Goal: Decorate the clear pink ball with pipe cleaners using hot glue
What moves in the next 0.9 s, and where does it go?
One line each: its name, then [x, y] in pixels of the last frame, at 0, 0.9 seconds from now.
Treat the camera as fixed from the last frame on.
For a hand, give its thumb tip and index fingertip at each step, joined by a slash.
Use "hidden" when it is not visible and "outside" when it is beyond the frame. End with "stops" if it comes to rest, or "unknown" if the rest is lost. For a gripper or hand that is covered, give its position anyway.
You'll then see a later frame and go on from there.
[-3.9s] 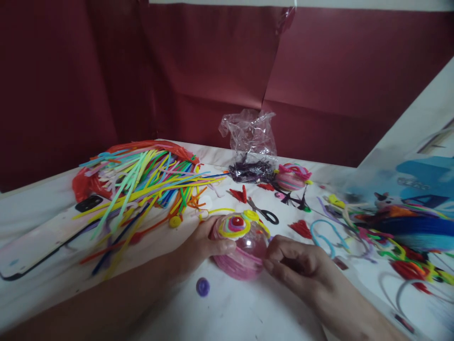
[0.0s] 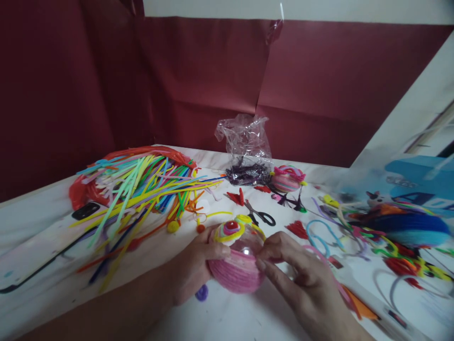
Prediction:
pink pipe cleaner: [294, 254] [305, 255]
left hand: [235, 252]/[249, 227] [233, 245]/[238, 223]
right hand: [262, 257]/[259, 268] [259, 263]/[260, 278]

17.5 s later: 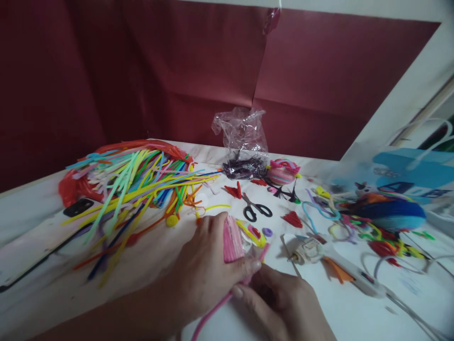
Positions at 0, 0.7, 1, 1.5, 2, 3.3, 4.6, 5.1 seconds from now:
clear pink ball with yellow eyes: [241, 246] [241, 255] [236, 243] [240, 252] [240, 254] [240, 257] stops
pink pipe cleaner: [227, 298] [289, 283] [309, 257] [266, 257] [263, 261] [255, 272] [259, 268] [256, 272]
left hand: [249, 256]/[231, 222] [256, 269]/[235, 226] [249, 259]/[226, 219] [247, 261]/[227, 224] [245, 263]/[225, 229] [241, 254]/[230, 229] [252, 259]/[231, 220] [245, 262]/[228, 217]
right hand: [233, 284]/[244, 297] [301, 248]/[293, 255] [312, 241]/[301, 250] [273, 258]/[275, 283] [267, 256]/[270, 284] [259, 264]/[269, 295] [252, 267]/[270, 295] [251, 266]/[270, 295]

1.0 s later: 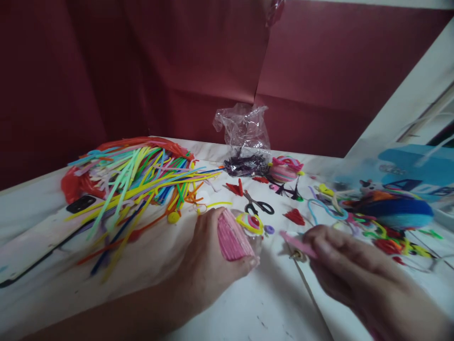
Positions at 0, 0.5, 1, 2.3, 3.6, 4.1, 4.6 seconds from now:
clear pink ball with yellow eyes: [238, 239] [242, 248] [242, 250] [241, 253] stops
pink pipe cleaner: [312, 253] [268, 254] [265, 257] [257, 268] [261, 264] [257, 268] [254, 267]
left hand: [251, 255]/[228, 216] [249, 257]/[228, 220] [247, 259]/[226, 225] [243, 250]/[232, 225] [254, 255]/[233, 217] [247, 258]/[230, 214] [245, 254]/[233, 215]
right hand: [315, 237]/[304, 246] [275, 254]/[277, 279] [269, 252]/[271, 280] [261, 260]/[271, 291] [254, 262]/[272, 290] [252, 261]/[271, 291] [261, 266]/[261, 277]

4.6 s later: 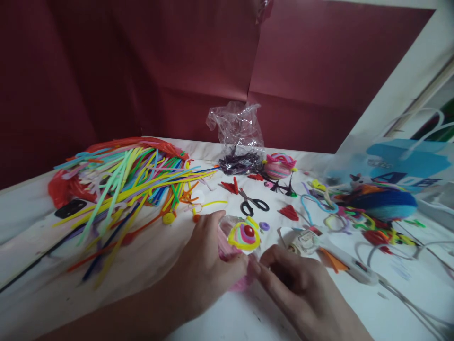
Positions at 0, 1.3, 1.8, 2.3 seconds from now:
clear pink ball with yellow eyes: [237, 253] [237, 248] [237, 246] [230, 244]
pink pipe cleaner: [248, 265] [259, 285] [260, 287] [253, 286]
left hand: [239, 252]/[228, 214] [236, 243]/[229, 208] [237, 241]/[232, 208] [231, 236]/[229, 206]

